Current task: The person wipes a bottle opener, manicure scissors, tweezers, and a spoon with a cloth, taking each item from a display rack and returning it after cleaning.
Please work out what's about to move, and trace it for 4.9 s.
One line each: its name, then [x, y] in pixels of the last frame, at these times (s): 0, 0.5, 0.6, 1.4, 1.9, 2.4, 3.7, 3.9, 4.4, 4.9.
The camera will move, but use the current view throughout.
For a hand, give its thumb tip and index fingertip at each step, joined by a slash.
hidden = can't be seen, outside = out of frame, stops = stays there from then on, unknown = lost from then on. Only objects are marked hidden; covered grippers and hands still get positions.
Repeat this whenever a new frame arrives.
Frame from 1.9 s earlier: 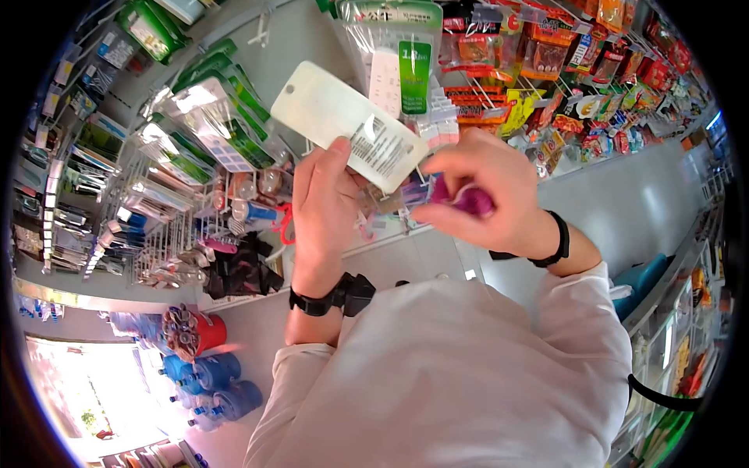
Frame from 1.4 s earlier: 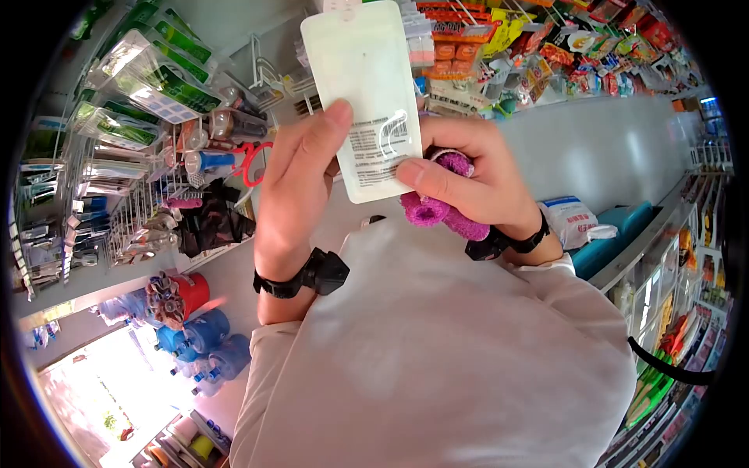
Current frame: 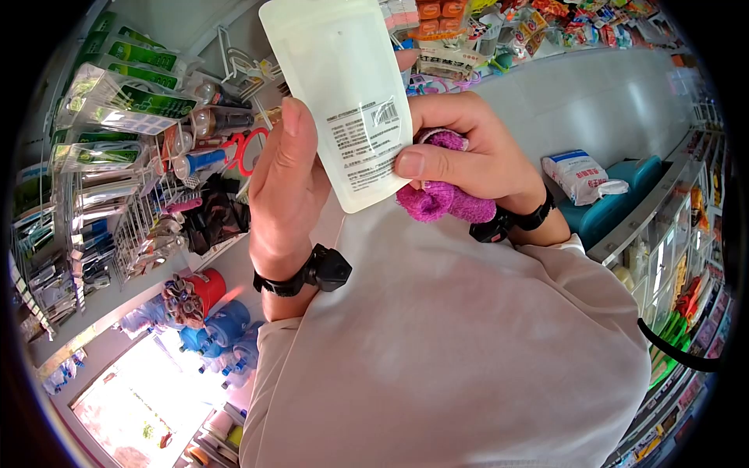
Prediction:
cream tweezers package: [343, 99] [339, 100] [339, 100] [341, 98] [344, 99] [350, 103] [357, 104] [356, 104] stops
left hand: [267, 90]/[366, 42] [262, 99]/[360, 42] [264, 101]/[361, 40] [258, 95]/[361, 45] [259, 96]/[362, 51] [261, 100]/[370, 49] [273, 102]/[378, 56] stops

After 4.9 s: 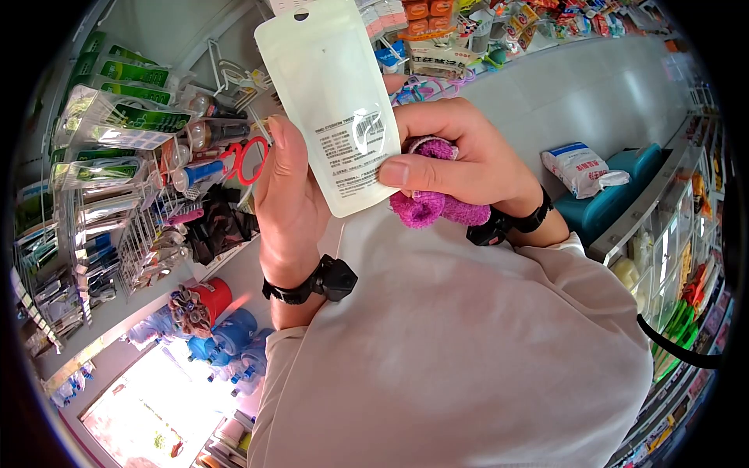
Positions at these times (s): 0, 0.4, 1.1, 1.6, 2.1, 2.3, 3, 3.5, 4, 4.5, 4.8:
cream tweezers package: [334, 108] [334, 105] [330, 110] [326, 98] [290, 52] [259, 54] hidden hidden hidden hidden hidden
purple cloth: [433, 201] [435, 200] [433, 205] [437, 203] [423, 131] [420, 118] hidden hidden hidden hidden hidden
right hand: [390, 175]/[371, 166] [391, 173]/[369, 163] [387, 172]/[357, 159] [389, 167]/[363, 158] [363, 74]/[348, 86] [342, 74]/[345, 63] unknown

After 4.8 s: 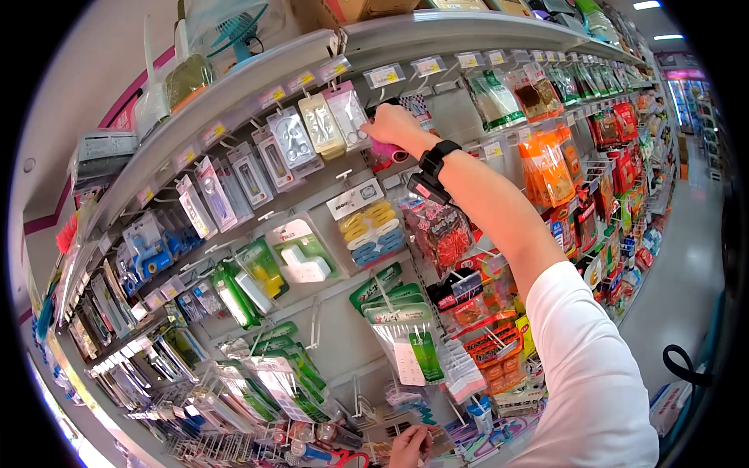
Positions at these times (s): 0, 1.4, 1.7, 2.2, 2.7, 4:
pink manicure scissors package: [349, 116] [411, 385] [446, 403] [458, 410] [466, 414] [473, 421]
purple cloth: [386, 146] [475, 408] [497, 440] [524, 423] [521, 409] [517, 414]
left hand: [421, 426]/[428, 434] [378, 402]/[412, 378] [409, 403]/[453, 383] [420, 411]/[467, 394] [430, 413]/[475, 396] [440, 416]/[485, 406]
right hand: [366, 128]/[379, 123] [451, 387]/[451, 385] [477, 423]/[479, 421] [522, 390]/[512, 400] [526, 398]/[518, 387] [521, 403]/[510, 393]

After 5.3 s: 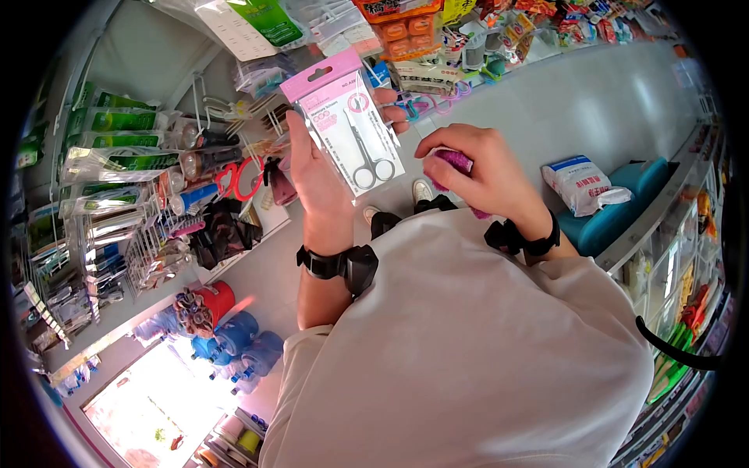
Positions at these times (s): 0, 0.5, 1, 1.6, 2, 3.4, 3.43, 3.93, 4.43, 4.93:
pink manicure scissors package: [349, 124] [359, 125] [378, 100] [340, 127] [347, 128] [350, 139] [350, 139] [353, 143] [354, 148] [348, 138]
purple cloth: [454, 168] [451, 182] [426, 167] [440, 170] [446, 177] [455, 195] [455, 195] [457, 200] [457, 205] [436, 181]
left hand: [285, 113]/[354, 75] [291, 110]/[370, 74] [338, 107]/[352, 86] [266, 128]/[360, 89] [274, 124]/[374, 91] [266, 135]/[386, 99] [267, 136]/[385, 99] [271, 140]/[392, 106] [277, 141]/[386, 104] [318, 128]/[370, 107]
right hand: [432, 168]/[430, 154] [425, 173]/[420, 165] [412, 166]/[416, 156] [410, 170]/[423, 164] [414, 176]/[425, 167] [421, 192]/[428, 183] [421, 193]/[428, 184] [422, 197]/[431, 189] [422, 202]/[432, 192] [409, 193]/[419, 171]

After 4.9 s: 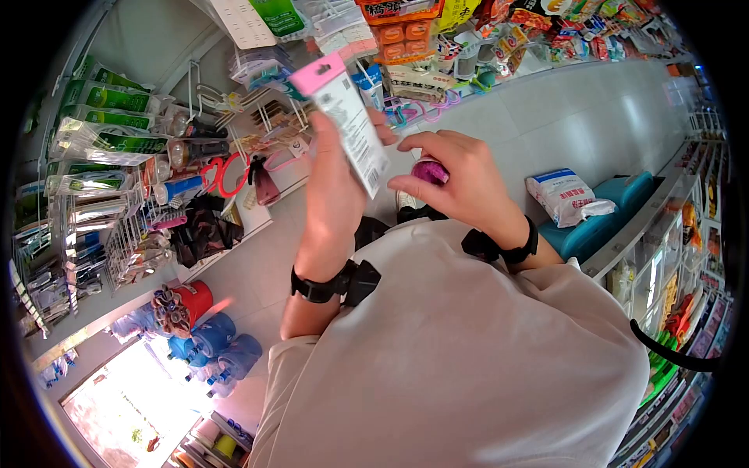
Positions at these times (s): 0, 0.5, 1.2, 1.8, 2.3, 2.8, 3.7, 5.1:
pink manicure scissors package: [345, 124] [374, 118] [372, 105] [363, 93] hidden hidden hidden hidden
purple cloth: [429, 172] [441, 198] [441, 191] [429, 178] hidden hidden hidden [179, 349]
left hand: [318, 109]/[368, 97] [348, 122]/[359, 99] [331, 120]/[347, 95] [325, 113]/[344, 86] [240, 68]/[268, 41] [241, 109]/[259, 97] [238, 138]/[252, 120] [170, 352]/[168, 338]
right hand: [402, 183]/[413, 162] [407, 171]/[405, 178] [407, 162]/[413, 173] [397, 154]/[409, 161] unknown

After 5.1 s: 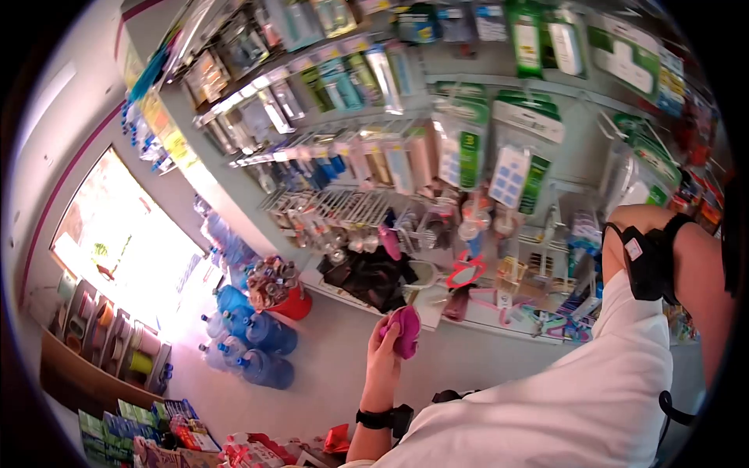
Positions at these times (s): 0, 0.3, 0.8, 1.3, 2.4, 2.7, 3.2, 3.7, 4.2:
purple cloth: [404, 331] [341, 318] [276, 253] [270, 222] [228, 223] [234, 225] [245, 232] [249, 240] [256, 243]
left hand: [396, 322]/[400, 312] [330, 309]/[335, 303] [271, 246]/[275, 244] [266, 217]/[273, 215] [232, 217]/[240, 214] [234, 218]/[243, 215] [242, 217]/[248, 212] [236, 147]/[240, 142] [233, 146]/[244, 145]

